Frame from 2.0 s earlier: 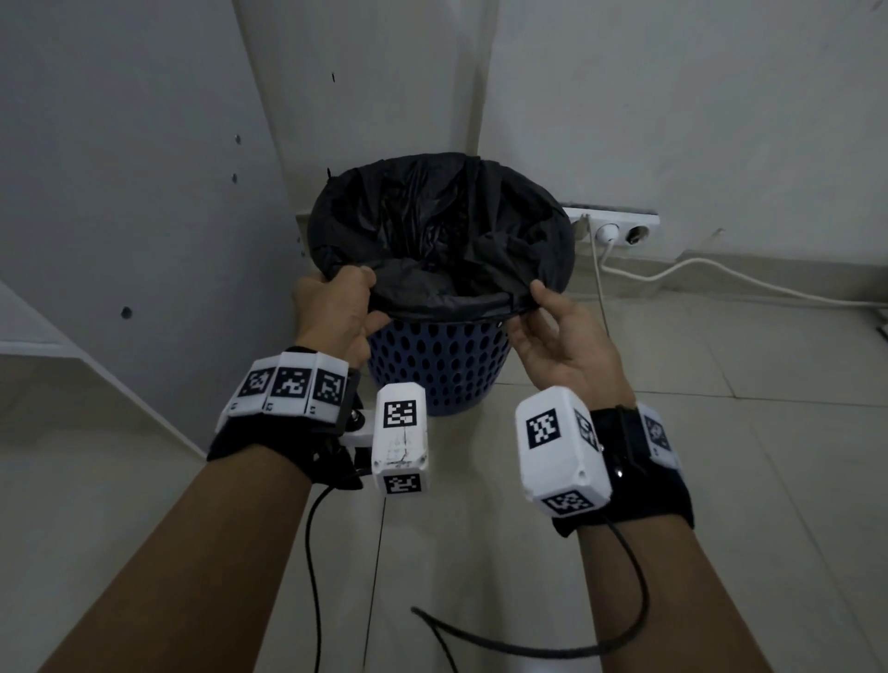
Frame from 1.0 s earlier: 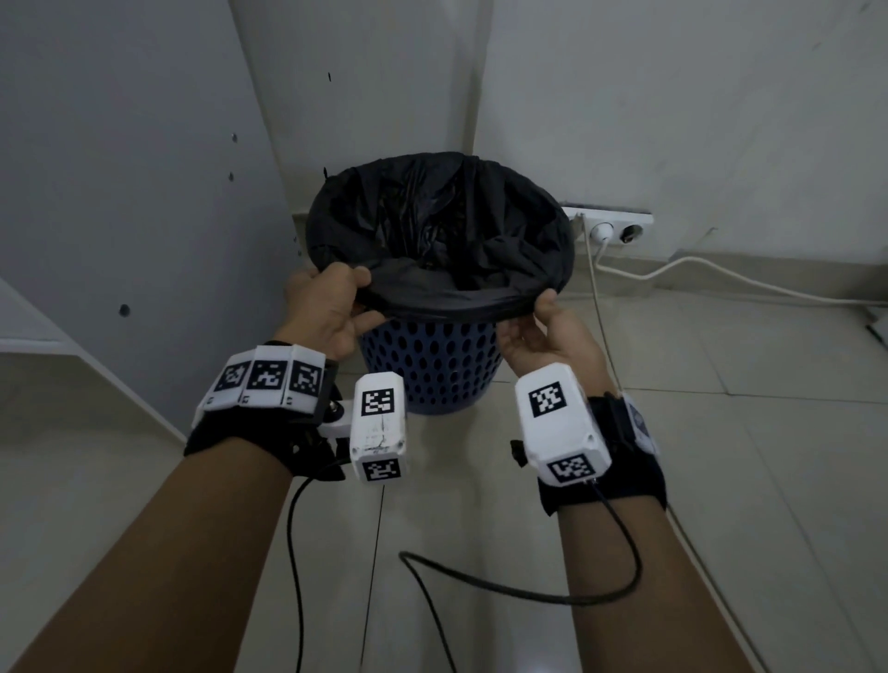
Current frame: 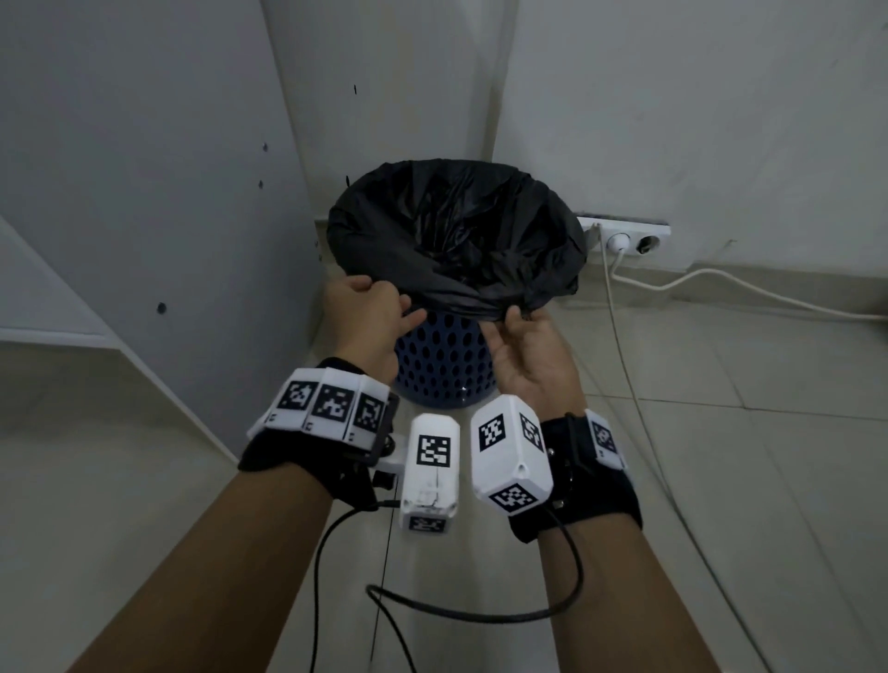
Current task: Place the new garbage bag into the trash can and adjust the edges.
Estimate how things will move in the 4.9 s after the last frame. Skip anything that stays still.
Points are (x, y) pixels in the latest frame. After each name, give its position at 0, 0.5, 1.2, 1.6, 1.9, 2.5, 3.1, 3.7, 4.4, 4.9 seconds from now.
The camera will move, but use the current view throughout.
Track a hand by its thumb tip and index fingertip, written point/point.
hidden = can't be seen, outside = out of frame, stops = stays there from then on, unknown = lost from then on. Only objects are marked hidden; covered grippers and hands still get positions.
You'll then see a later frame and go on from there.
black garbage bag: (457, 239) (446, 238) (431, 232) (443, 235) (438, 237) (442, 234) (442, 236) (442, 235) (435, 233) (434, 234)
left hand: (387, 298)/(378, 276) (421, 275)/(410, 281) (386, 283)/(381, 271) (359, 272)/(361, 270) (392, 276)/(338, 260) (384, 278)/(337, 252) (355, 263)/(372, 271) (392, 281)/(387, 270) (394, 293)/(401, 279) (386, 295)/(393, 277)
right hand: (501, 313)/(503, 286) (460, 314)/(460, 313) (507, 268)/(499, 275) (472, 305)/(476, 305) (446, 316)/(440, 313) (486, 295)/(491, 291) (471, 314)/(475, 316) (473, 310)/(498, 299) (502, 306)/(509, 295) (507, 294)/(509, 277)

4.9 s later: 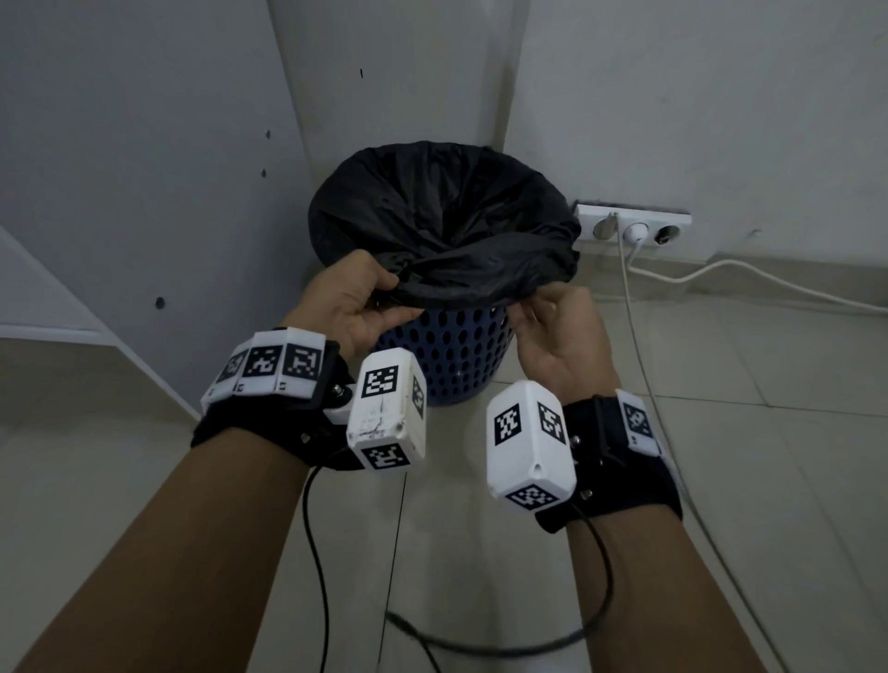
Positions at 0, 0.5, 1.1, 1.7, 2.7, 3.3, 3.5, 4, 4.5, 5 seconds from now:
left hand: (394, 289)/(401, 270) (395, 289)/(405, 268) (390, 271)/(387, 259) (404, 258)/(387, 257) (369, 256)/(365, 251) (404, 263)/(407, 264) (420, 272)/(419, 273) (420, 298)/(436, 297) (456, 311)/(463, 316) (480, 290)/(485, 319)
right hand: (520, 287)/(523, 270) (513, 302)/(533, 274) (533, 261)/(522, 269) (459, 283)/(451, 289) (539, 270)/(527, 279) (506, 296)/(501, 297) (521, 283)/(499, 303) (474, 306)/(458, 321) (454, 299)/(437, 334) (474, 310)/(463, 327)

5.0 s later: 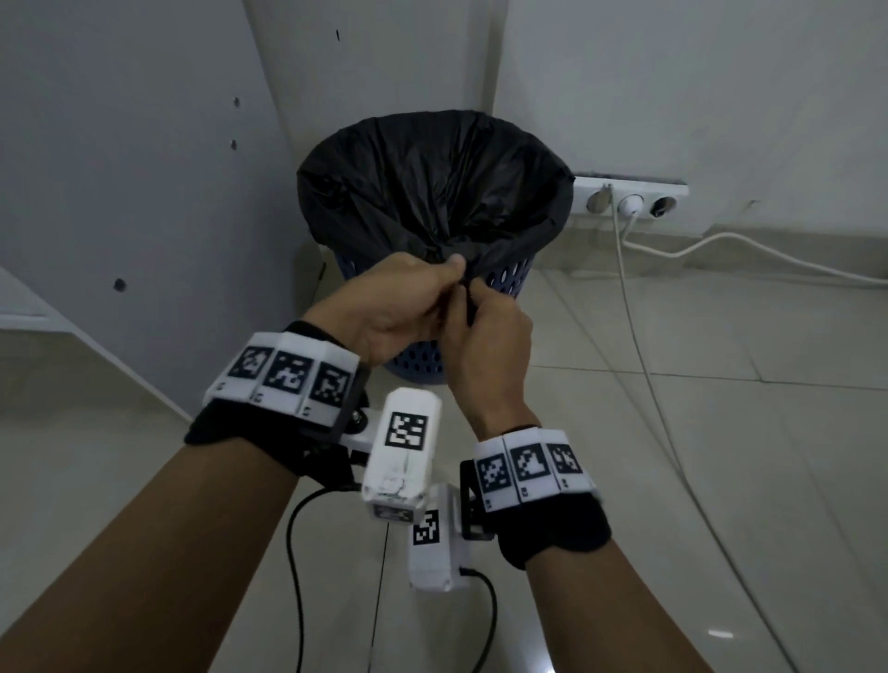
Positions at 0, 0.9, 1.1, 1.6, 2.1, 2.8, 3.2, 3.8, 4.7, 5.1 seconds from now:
black garbage bag: (436, 193) (458, 190) (459, 191) (460, 194) (465, 192) (473, 193) (487, 189) (494, 190) (494, 204) (491, 201)
left hand: (467, 265)/(472, 296) (474, 277)/(489, 274) (472, 283)/(484, 274) (457, 292)/(454, 316) (462, 315)/(457, 335) (488, 282)/(491, 289) (477, 283)/(498, 273) (496, 298)/(516, 271) (515, 315)/(537, 291) (519, 305)/(537, 288)
right hand: (460, 287)/(450, 306) (487, 322)/(465, 354) (519, 285)/(481, 310) (458, 265)/(437, 303) (459, 257)/(459, 289) (464, 325)/(478, 300) (479, 333)/(475, 300) (497, 284)/(510, 276) (521, 291)/(535, 295) (507, 322)/(510, 294)

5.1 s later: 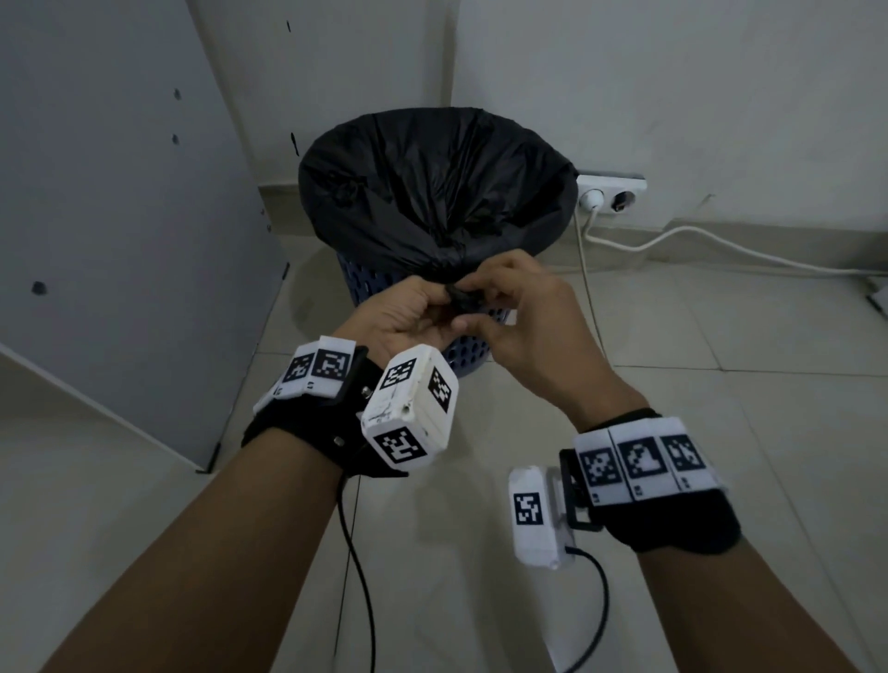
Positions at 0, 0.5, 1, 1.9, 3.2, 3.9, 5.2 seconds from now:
black garbage bag: (437, 194) (439, 194) (436, 195) (438, 183) (414, 184) (420, 190) (440, 192)
left hand: (470, 300)/(486, 283) (478, 300)/(478, 290) (483, 294)/(483, 290) (465, 250)/(473, 257) (433, 251)/(440, 266) (450, 252)/(460, 277) (439, 265)/(447, 277)
right hand: (458, 318)/(461, 289) (475, 274)/(486, 277) (486, 280)/(480, 286) (455, 275)/(456, 268) (478, 254)/(466, 268) (463, 252)/(456, 267) (455, 293)/(439, 250)

